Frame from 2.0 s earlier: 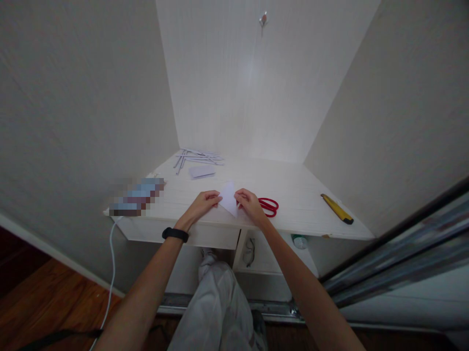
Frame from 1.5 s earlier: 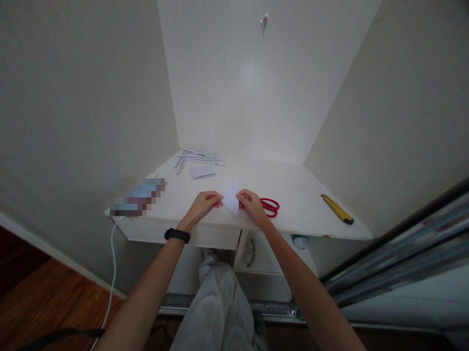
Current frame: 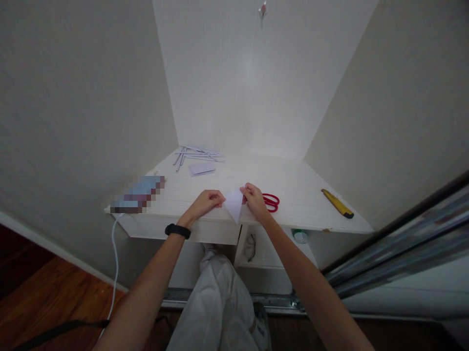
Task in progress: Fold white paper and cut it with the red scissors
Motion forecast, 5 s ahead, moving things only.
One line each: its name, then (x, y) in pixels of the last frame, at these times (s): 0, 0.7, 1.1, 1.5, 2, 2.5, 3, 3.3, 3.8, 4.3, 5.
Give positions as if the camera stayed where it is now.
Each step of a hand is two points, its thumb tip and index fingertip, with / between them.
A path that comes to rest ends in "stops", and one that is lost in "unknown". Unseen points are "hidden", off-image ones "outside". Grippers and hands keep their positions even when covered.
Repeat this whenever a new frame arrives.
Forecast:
white square of paper: (234, 204) (234, 205) (231, 195) (229, 191) (228, 186) (226, 184) (226, 182) (225, 180) (227, 186) (221, 197) (217, 196)
left hand: (227, 199)/(223, 204) (227, 199)/(224, 203) (224, 193)/(220, 199) (221, 189)/(220, 193) (221, 189)/(221, 189) (218, 188)/(218, 185) (216, 186)/(217, 184) (216, 186)/(217, 185) (219, 187)/(221, 189) (224, 192)/(225, 192) (219, 189)/(220, 186)
right hand: (238, 187)/(236, 185) (240, 185)/(238, 186) (235, 189)/(233, 189) (234, 191)/(232, 189) (234, 191)/(233, 189) (233, 191)/(232, 190) (234, 190)/(233, 191) (234, 194)/(236, 187) (235, 193)/(235, 188) (231, 198)/(227, 196) (228, 203)/(225, 194)

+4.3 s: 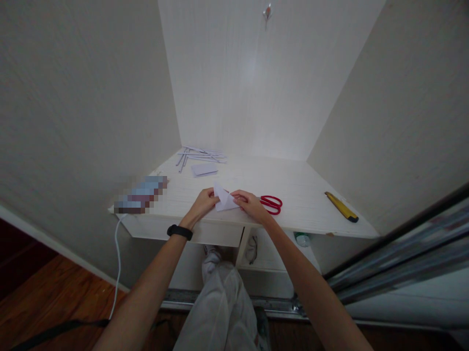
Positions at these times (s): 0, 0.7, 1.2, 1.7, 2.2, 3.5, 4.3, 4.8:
white square of paper: (224, 199) (220, 198) (221, 198) (224, 195) (224, 192) (227, 188) stops
left hand: (227, 195)/(228, 194) (222, 191)/(223, 188) (224, 192)/(223, 193) (224, 191)/(225, 191) (221, 188)/(222, 189) (210, 181)/(213, 182) stops
right hand: (234, 200)/(230, 198) (231, 205)/(228, 197) (231, 200)/(230, 200) (234, 196)/(233, 194) (235, 195)/(236, 200) (241, 189)/(240, 186) (242, 188)/(240, 187) (244, 186)/(242, 186)

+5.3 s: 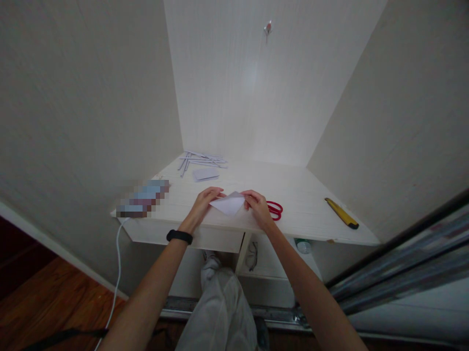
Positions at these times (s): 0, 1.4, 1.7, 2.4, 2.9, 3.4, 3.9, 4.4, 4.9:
right hand: (243, 193)/(241, 195) (237, 197)/(236, 200) (237, 198)/(237, 200) (238, 198)/(236, 197) (237, 200)/(235, 201) stops

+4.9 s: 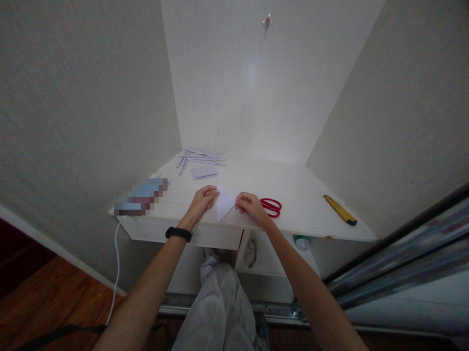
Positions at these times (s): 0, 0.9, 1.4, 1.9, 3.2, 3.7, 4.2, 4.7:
white square of paper: (224, 203) (224, 206) (225, 206) (225, 207) (229, 195) stops

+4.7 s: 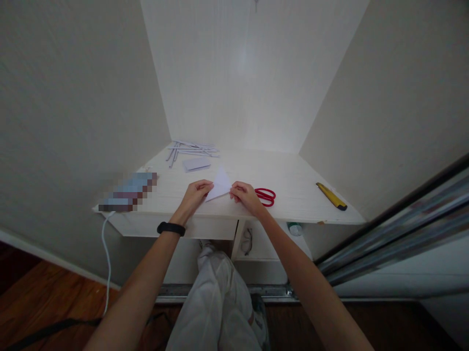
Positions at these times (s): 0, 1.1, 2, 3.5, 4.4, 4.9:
white square of paper: (220, 186) (224, 180) (224, 180) (218, 188) (226, 176) (223, 155)
red scissors: (263, 196) (263, 196) (263, 196) (263, 196) (263, 196) (255, 181)
left hand: (215, 184)/(214, 187) (215, 186)/(215, 189) (215, 185)/(214, 190) (216, 187)/(217, 184) (224, 172)/(225, 173) (221, 153)/(222, 152)
right hand: (229, 189)/(229, 194) (231, 185)/(230, 190) (232, 186)/(229, 187) (225, 192)/(225, 189) (267, 194)/(263, 188) (256, 182)/(258, 185)

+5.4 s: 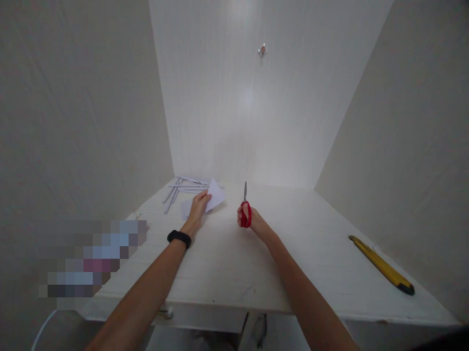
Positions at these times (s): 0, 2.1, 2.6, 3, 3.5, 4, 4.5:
white square of paper: (215, 195) hidden (199, 209) (200, 215) (207, 218) (211, 217) (202, 212)
red scissors: (245, 210) hidden hidden (239, 241) (229, 218) (239, 219) (239, 228)

